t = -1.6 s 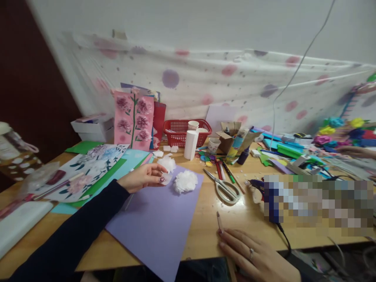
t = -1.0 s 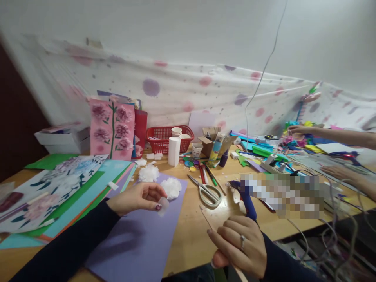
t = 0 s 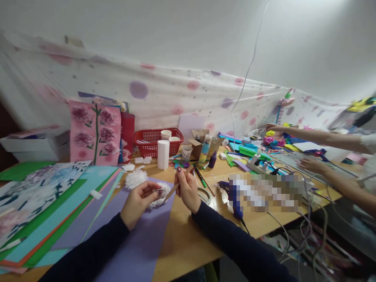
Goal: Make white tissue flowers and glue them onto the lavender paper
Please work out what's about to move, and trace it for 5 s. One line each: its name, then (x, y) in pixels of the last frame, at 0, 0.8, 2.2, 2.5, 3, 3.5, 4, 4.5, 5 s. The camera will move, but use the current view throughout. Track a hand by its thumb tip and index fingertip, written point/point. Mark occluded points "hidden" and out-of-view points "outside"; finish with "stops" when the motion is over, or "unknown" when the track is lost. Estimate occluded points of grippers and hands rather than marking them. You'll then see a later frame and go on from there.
white tissue square: (163, 193) (162, 198) (161, 198) (162, 198) (161, 199) (162, 201) (163, 201) (157, 189) (165, 191)
left hand: (163, 193)/(159, 189) (164, 200)/(160, 195) (163, 200)/(161, 196) (164, 199)/(160, 192) (163, 197)/(161, 193) (165, 203)/(161, 192) (165, 201)/(162, 191) (156, 189)/(152, 174) (163, 189)/(164, 168)
right hand: (180, 168)/(177, 183) (183, 174)/(177, 191) (186, 171)/(181, 185) (185, 172)/(180, 186) (184, 172)/(180, 185) (186, 170)/(183, 183) (182, 173)/(178, 187) stops

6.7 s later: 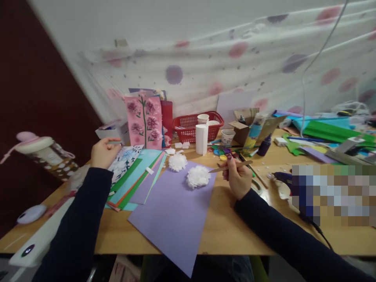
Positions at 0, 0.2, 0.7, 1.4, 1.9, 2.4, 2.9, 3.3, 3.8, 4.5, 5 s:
wooden craft stick: (228, 168) (230, 167) (229, 168) (224, 172) (222, 175) (226, 171) (226, 173) (227, 171) (228, 168) (220, 171) (224, 170)
white tissue square: hidden hidden hidden (201, 180) (203, 181) (204, 185) (205, 187) (204, 180) (205, 172) (204, 177) hidden
left hand: (121, 145)/(119, 141) (105, 155)/(105, 148) (155, 155)/(152, 154) (203, 184)/(200, 168) (204, 186)/(203, 176) (207, 190)/(205, 176) (208, 190)/(206, 176) (205, 182)/(201, 170) (202, 172)/(206, 153) (202, 174)/(207, 154) (180, 151)/(177, 134)
right hand: (230, 157)/(223, 168) (229, 156)/(223, 168) (226, 159)/(222, 170) (225, 159)/(219, 174) (222, 161)/(217, 176) (229, 157)/(222, 172) (224, 159)/(219, 176) (229, 158)/(222, 172) (229, 158)/(222, 170) (218, 162)/(215, 173) (223, 160)/(218, 172)

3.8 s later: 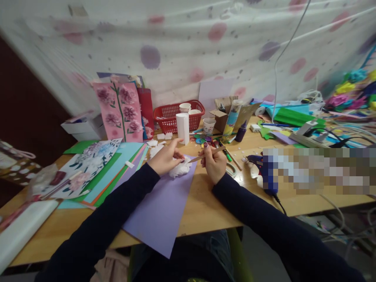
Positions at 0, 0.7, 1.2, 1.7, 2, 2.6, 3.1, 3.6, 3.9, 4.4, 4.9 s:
wooden craft stick: (205, 154) (198, 159) (202, 157) (205, 155) (204, 156) (205, 155) (198, 161) (200, 157) (203, 156) stops
white tissue square: hidden hidden hidden hidden hidden (159, 155) (176, 170) (180, 170) (182, 170) (182, 169) (182, 164)
left hand: (182, 161)/(185, 142) (182, 163)/(187, 143) (158, 142)/(154, 124) (99, 138)/(100, 136) (115, 149)/(120, 144) (156, 157)/(157, 156) (177, 171)/(178, 170) (181, 173)/(181, 169) (181, 171)/(181, 169) (182, 169)/(184, 168) (176, 162)/(183, 161)
right hand: (206, 145)/(200, 157) (196, 150)/(194, 161) (200, 147)/(197, 159) (204, 146)/(200, 157) (201, 147)/(198, 159) (204, 145)/(198, 156) (198, 148)/(194, 162) (204, 145)/(198, 158) stops

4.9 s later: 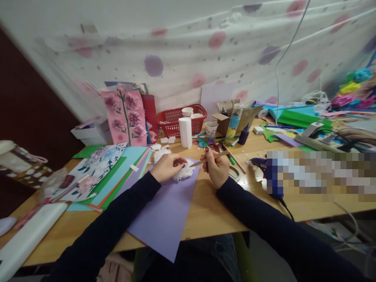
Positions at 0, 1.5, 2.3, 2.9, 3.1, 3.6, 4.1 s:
left hand: (179, 165)/(186, 164) (178, 159)/(182, 159) (147, 154)/(150, 154) (100, 165)/(102, 161) (110, 168)/(112, 166) (122, 158)/(129, 155) (123, 143)/(121, 141)
right hand: (207, 149)/(202, 161) (197, 155)/(196, 165) (206, 149)/(203, 160) stops

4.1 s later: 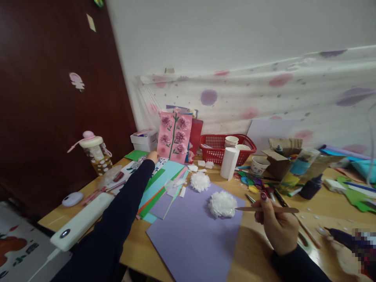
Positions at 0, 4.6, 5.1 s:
left hand: (164, 156)/(163, 154) (178, 181)/(176, 180) (149, 191)/(153, 187)

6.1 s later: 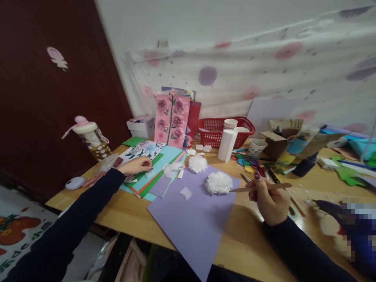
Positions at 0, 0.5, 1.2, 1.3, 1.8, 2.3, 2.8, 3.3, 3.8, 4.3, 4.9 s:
wooden craft stick: (261, 188) (260, 187) (257, 185) (257, 185) (251, 187) (254, 186) (252, 188) (254, 187) (257, 187) (265, 186) (258, 188)
white tissue square: hidden (151, 164) (226, 185) (225, 188) (225, 191) (227, 189) (226, 193) (230, 194) (230, 197) (228, 194) (230, 198)
left hand: (151, 169)/(149, 169) (155, 166)/(151, 166) (225, 186)/(226, 180) (226, 186)/(227, 181) (231, 192)/(227, 186) (231, 188)/(229, 186) (233, 195)/(229, 186) (234, 195)/(232, 188) (234, 197)/(231, 187) (233, 201)/(228, 184) (234, 204)/(232, 188)
right hand: (255, 176)/(248, 187) (257, 175)/(248, 186) (258, 173)/(246, 186) (259, 173)/(247, 186) (257, 173)/(246, 187) (261, 173)/(248, 186) (257, 174)/(246, 188) (258, 174)/(247, 188) (261, 172)/(250, 187) (263, 172)/(253, 189) (260, 173)/(251, 190)

